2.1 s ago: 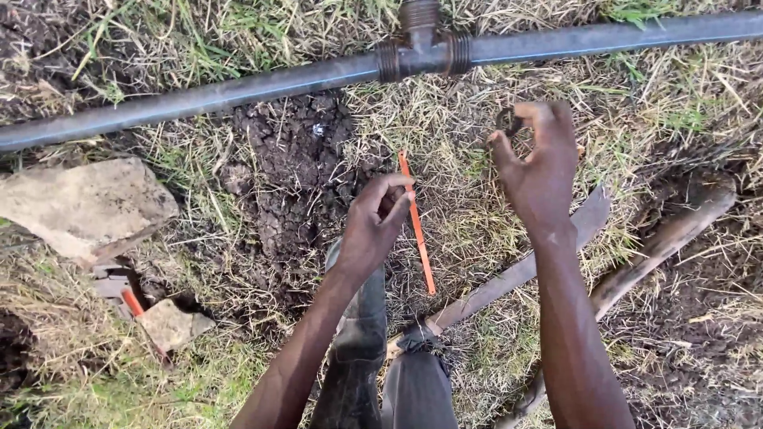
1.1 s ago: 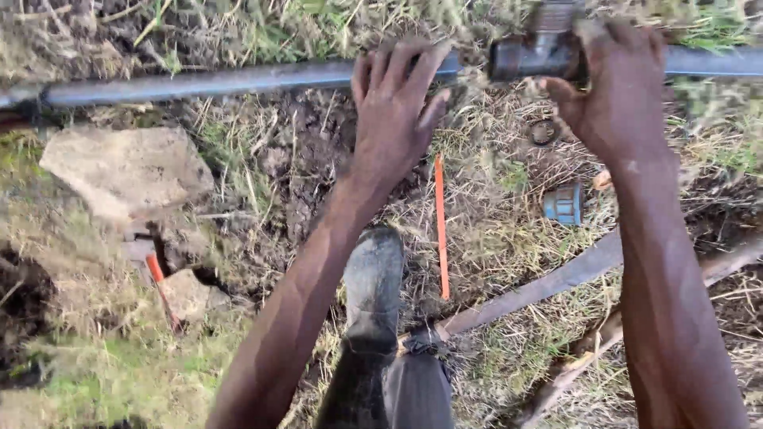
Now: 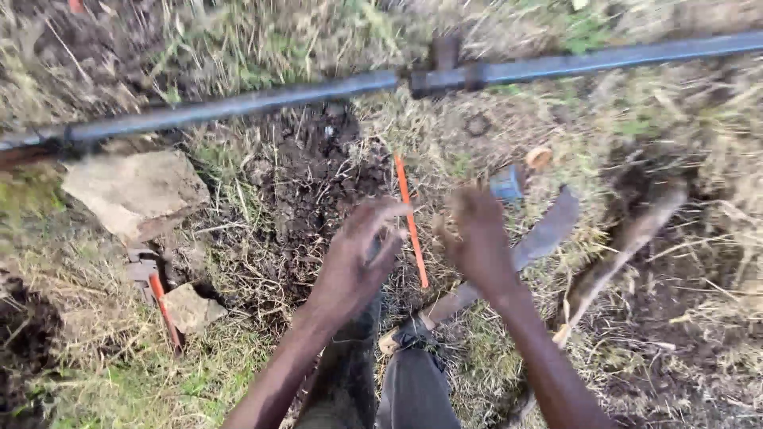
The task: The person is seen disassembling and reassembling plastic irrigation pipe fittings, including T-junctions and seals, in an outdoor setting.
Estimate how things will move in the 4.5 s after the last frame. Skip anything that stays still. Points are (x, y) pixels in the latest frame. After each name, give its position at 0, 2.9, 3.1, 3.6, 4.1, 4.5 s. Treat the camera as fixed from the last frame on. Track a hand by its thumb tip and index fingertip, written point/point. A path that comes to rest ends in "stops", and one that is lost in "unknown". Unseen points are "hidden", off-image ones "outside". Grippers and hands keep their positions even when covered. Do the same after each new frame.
pink and blue striped sack: hidden (482, 329) (524, 373) (554, 354) (616, 310) (627, 313)
left hand: (402, 240)/(416, 213) outside outside (570, 260)/(586, 247) (665, 308)/(690, 238) (731, 354)/outside
right hand: (435, 224)/(452, 197) (746, 233)/(703, 202) outside/(729, 285) (706, 408)/(651, 379) (518, 268)/(509, 243) (530, 282)/(524, 243)

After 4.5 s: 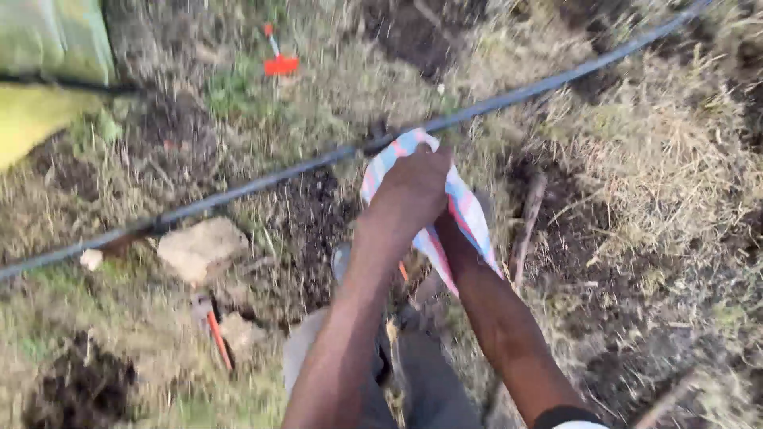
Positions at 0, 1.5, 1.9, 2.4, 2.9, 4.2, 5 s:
pink and blue striped sack: (453, 209) (457, 219) (362, 117) outside outside (157, 31) (200, 23)
straight coupling with light blue caps: hidden hidden hidden hidden hidden (234, 45) (350, 52)
left hand: (434, 188)/(445, 160) (477, 109)/(476, 106) (327, 68)/(285, 23) (398, 80)/(379, 39) (369, 66)/(353, 32) (384, 75)/(372, 49) (477, 89)/(480, 64)
right hand: (430, 220)/(425, 205) (690, 90)/(682, 96) outside/(527, 7) outside outside (210, 84)/(209, 108) (345, 74)/(364, 73)

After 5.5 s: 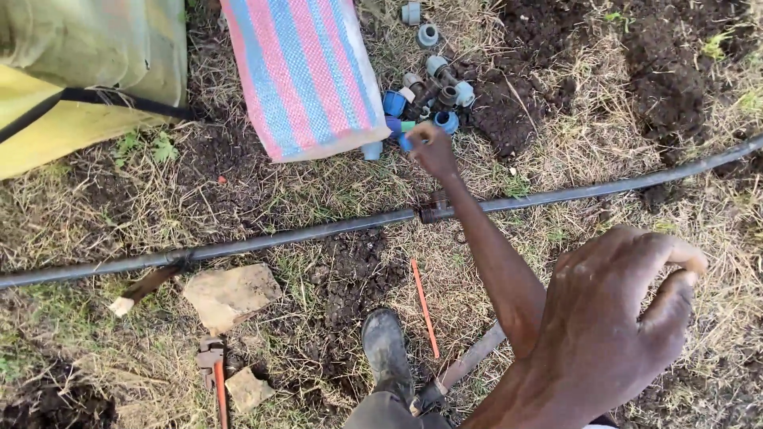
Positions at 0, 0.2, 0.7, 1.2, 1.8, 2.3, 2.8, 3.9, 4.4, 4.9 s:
T-fitting with light blue caps: (449, 81) (449, 81) (451, 90) (494, 184) (446, 281) (427, 271) (425, 279) (428, 263) (417, 268) (421, 271)
light blue compression cap: hidden hidden hidden hidden (452, 303) (441, 288) (438, 293) (428, 281) (434, 281) (439, 284)
left hand: (681, 282)/(696, 269) (663, 254)/(679, 239) (530, 193)/(536, 202) (563, 374)/(541, 343) (437, 284)/(414, 272) (417, 279)/(400, 269) (411, 284)/(389, 274) (400, 269)/(402, 264) (400, 275)/(377, 259) (404, 280)/(384, 266)
right hand: (410, 133)/(410, 136) (460, 122)/(468, 111) (456, 114)/(459, 99) (494, 219)/(503, 202) (462, 298)/(438, 302) (442, 294)/(438, 279) (447, 293)/(436, 282) (418, 285)/(436, 261) (430, 300)/(435, 272) (432, 298)/(440, 273)

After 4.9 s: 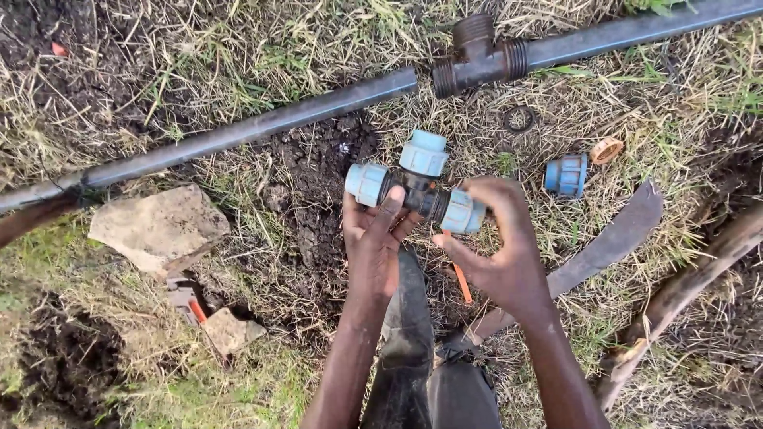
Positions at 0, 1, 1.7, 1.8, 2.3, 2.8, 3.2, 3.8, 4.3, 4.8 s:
T-fitting with light blue caps: (417, 192) (442, 190) (401, 177) (403, 177) (415, 186) (406, 189) (395, 197) (419, 208) (425, 199) (430, 199)
light blue compression cap: (463, 212) (482, 219) (438, 217) (406, 238) (417, 236) (428, 234) stops
left hand: (395, 202)/(369, 173) (435, 204)/(386, 164) (375, 191)/(349, 161) (376, 188)/(352, 157) (388, 185)/(403, 175) (388, 182)/(373, 158) (388, 164)/(380, 172) (413, 170)/(426, 173) (410, 170)/(427, 175) (418, 203)/(419, 189)
right hand: (446, 237)/(469, 188) (451, 211)/(474, 191) (450, 215)/(461, 172) (453, 200)/(447, 179) (434, 236)/(444, 190) (439, 227)/(444, 235) (421, 234)/(430, 254) (466, 201)/(458, 191) (446, 183)/(449, 162) (467, 179)/(461, 153)

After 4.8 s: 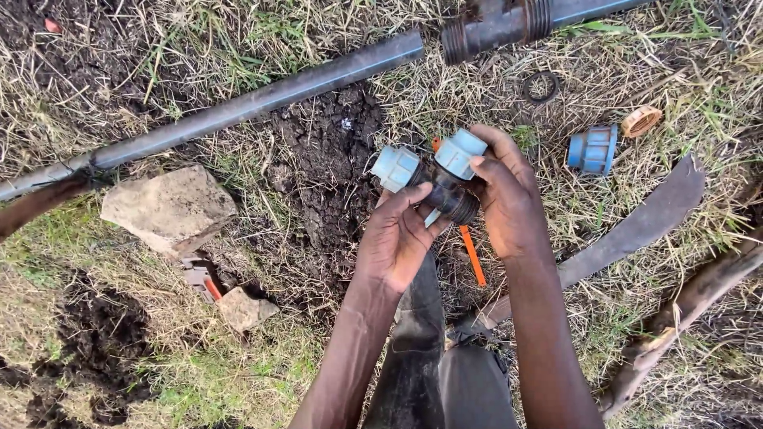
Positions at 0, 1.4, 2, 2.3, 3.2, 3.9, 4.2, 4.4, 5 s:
long black pipe with blue stripe: (253, 104) (253, 104) (253, 104) (253, 104) (253, 104) (253, 104) (253, 104) (253, 104) (234, 116)
T-fitting with light blue caps: (436, 182) (460, 174) (515, 106) outside hidden hidden hidden hidden hidden
light blue compression cap: (432, 217) (432, 217) (432, 217) (432, 217) (435, 216) (447, 211) (466, 162) (459, 89) (411, 44)
left hand: (424, 186)/(426, 171) (420, 180)/(420, 160) (411, 151)/(436, 136) (404, 151)/(422, 137) (436, 234)/(433, 188) (427, 219)/(437, 186) (425, 168)/(427, 138) (405, 94)/(392, 40) (376, 76)/(376, 12)
right hand: (475, 159)/(471, 130) (475, 160)/(496, 125) (560, 64)/(586, 34) outside (476, 108)/(486, 94) (450, 243)/(456, 195) (459, 194)/(476, 142) (451, 120)/(463, 65) (406, 70)/(413, 14)

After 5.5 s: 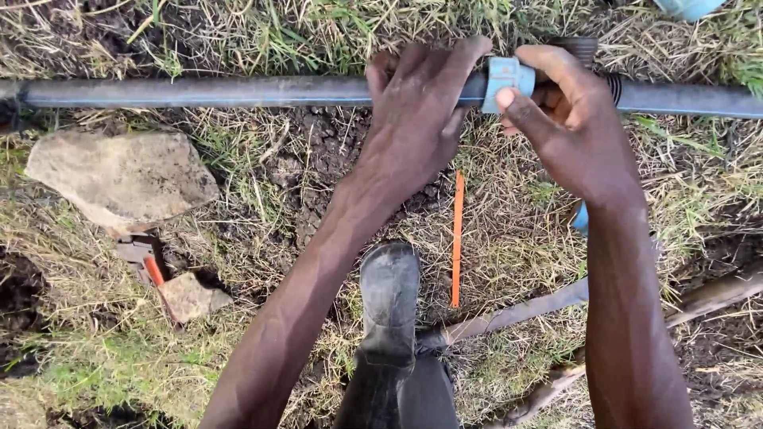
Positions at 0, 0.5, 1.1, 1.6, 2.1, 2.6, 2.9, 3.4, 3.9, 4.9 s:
black threaded T-fitting on pipe: (575, 69) (575, 69) (575, 69) (575, 69) (565, 103) (543, 82) (530, 82) (524, 78) (612, 82) (648, 123)
long black pipe with blue stripe: (250, 92) (257, 93) (267, 87) stops
light blue compression cap: (508, 86) (637, 116) (509, 174) (477, 153) (482, 132) (447, 108) (448, 104) (418, 104) (439, 116) (573, 132)
left hand: (447, 109)/(483, 42) (458, 106)/(480, 64) (502, 200)/(514, 136) (494, 174)/(477, 123) (500, 154)/(474, 95) (469, 129)/(439, 73) (469, 126)/(446, 70) (432, 130)/(413, 69) (454, 143)/(437, 80) (585, 170)/(580, 100)
right hand: (499, 102)/(508, 59) (693, 125)/(643, 101) (534, 164)/(499, 149) (572, 131)/(553, 120) (583, 102)/(556, 101) (558, 89)/(551, 89) (541, 85)/(531, 85) (531, 84)/(525, 89) (633, 86)/(584, 80) (733, 142)/(678, 116)

